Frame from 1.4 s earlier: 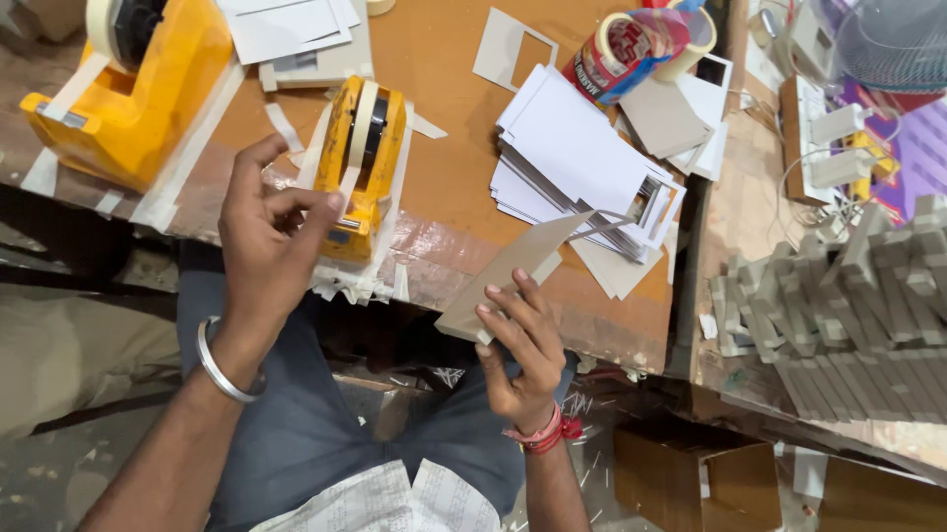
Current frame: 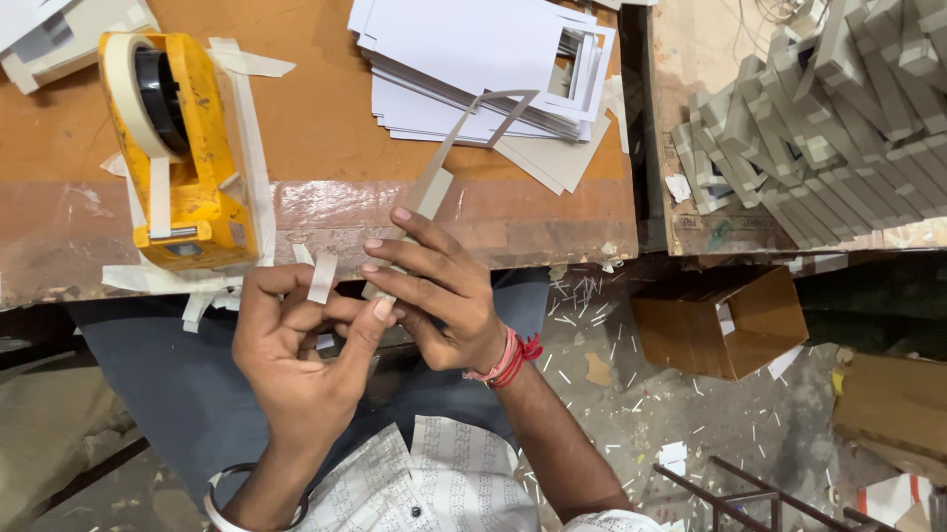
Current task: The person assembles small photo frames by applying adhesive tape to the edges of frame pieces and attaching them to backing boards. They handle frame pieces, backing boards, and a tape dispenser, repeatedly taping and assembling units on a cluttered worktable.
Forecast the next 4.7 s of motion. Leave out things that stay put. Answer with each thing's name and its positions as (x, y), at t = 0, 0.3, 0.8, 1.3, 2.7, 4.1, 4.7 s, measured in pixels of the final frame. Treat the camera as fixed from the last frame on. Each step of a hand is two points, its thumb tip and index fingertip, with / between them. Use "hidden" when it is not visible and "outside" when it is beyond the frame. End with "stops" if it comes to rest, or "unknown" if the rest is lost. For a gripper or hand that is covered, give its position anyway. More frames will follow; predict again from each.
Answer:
grey and white cardboard frame piece: (428, 197) (428, 196) (424, 192) (426, 191) (432, 192) (402, 201) (407, 201)
short strip of masking tape: (323, 276) (331, 279) (332, 285) (335, 280) (337, 268) (304, 308) (394, 331)
left hand: (380, 303)/(323, 287) (381, 300)/(329, 284) (386, 301)/(318, 286) (392, 304)/(327, 280) (367, 286)/(338, 275) (354, 337)/(305, 305) (389, 337)/(393, 340)
right hand: (383, 304)/(371, 269) (383, 304)/(369, 269) (380, 327)/(376, 267) (386, 299)/(381, 257) (449, 338)/(436, 265) (392, 323)/(378, 265) (388, 324)/(381, 262)

